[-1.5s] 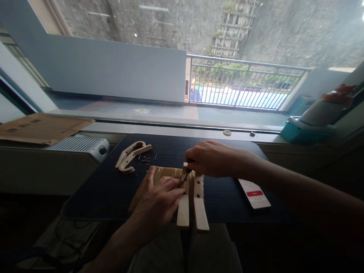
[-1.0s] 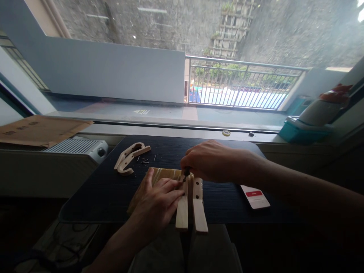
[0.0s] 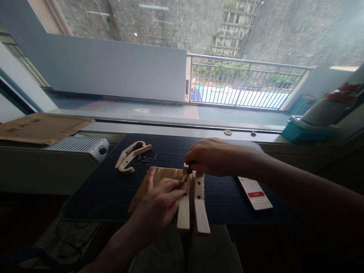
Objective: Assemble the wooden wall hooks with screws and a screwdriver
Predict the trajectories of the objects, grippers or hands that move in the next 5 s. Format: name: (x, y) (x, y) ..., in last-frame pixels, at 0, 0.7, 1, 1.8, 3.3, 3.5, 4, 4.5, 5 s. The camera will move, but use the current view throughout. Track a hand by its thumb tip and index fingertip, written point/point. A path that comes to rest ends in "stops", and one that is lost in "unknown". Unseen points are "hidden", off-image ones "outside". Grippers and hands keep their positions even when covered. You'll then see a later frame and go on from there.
small black-handled screwdriver: (190, 167) (190, 169) (191, 167) (189, 169) (190, 172) (190, 169) (191, 171) (187, 168) (188, 175)

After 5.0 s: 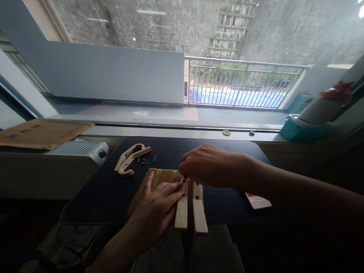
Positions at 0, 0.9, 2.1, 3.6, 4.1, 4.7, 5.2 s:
small black-handled screwdriver: (186, 175) (198, 163) (186, 170) (186, 169) (185, 178) (187, 168) (185, 173)
right hand: (193, 173)/(193, 178) (194, 167)/(198, 168) (183, 160)/(191, 163) (181, 161)/(186, 164) (186, 171)/(188, 175) (186, 169)/(186, 165) (182, 169)/(186, 169)

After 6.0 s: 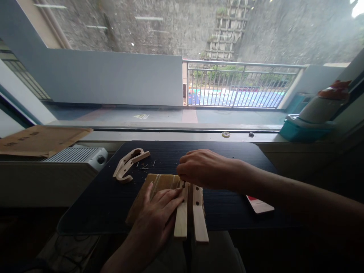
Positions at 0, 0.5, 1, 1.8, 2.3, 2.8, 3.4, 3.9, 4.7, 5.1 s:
small black-handled screwdriver: (185, 181) (187, 173) (185, 177) (186, 179) (185, 178) (185, 175) (186, 180) (185, 176) (185, 176) (185, 182)
right hand: (185, 176)/(189, 181) (181, 177)/(182, 171) (184, 173)/(186, 175) (192, 176)/(192, 181) (190, 179)/(187, 179) (182, 173)/(186, 173) (196, 178)/(193, 185) (182, 172)/(187, 172) (182, 170)/(190, 174) (195, 178)/(195, 185)

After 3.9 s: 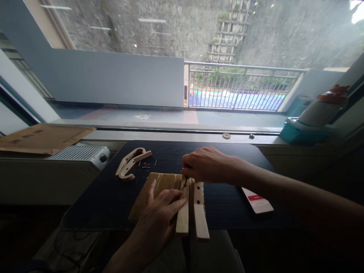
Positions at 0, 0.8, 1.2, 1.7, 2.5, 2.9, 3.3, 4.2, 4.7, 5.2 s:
small black-handled screwdriver: (187, 174) (188, 174) (188, 179) (189, 174) (187, 175) (187, 178) (191, 169) (184, 174) (185, 182) (188, 173)
right hand: (184, 170)/(189, 171) (184, 169)/(192, 172) (197, 176)/(197, 183) (185, 167)/(190, 167) (184, 168)/(189, 169) (192, 177)/(191, 180) (188, 170)/(195, 173) (179, 169)/(186, 171) (192, 180)/(191, 184) (186, 173)/(187, 167)

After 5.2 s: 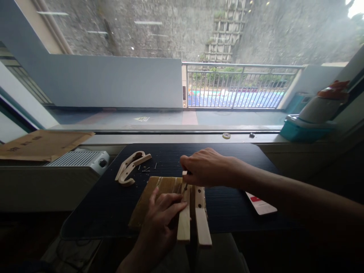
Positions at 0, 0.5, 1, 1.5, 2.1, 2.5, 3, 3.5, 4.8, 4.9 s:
right hand: (186, 177)/(187, 171) (195, 176)/(192, 180) (188, 182)/(186, 174) (181, 171)/(189, 174) (196, 177)/(196, 183) (186, 177)/(194, 177) (194, 177)/(193, 182) (182, 174)/(189, 174) (189, 177)/(190, 181) (184, 174)/(188, 176)

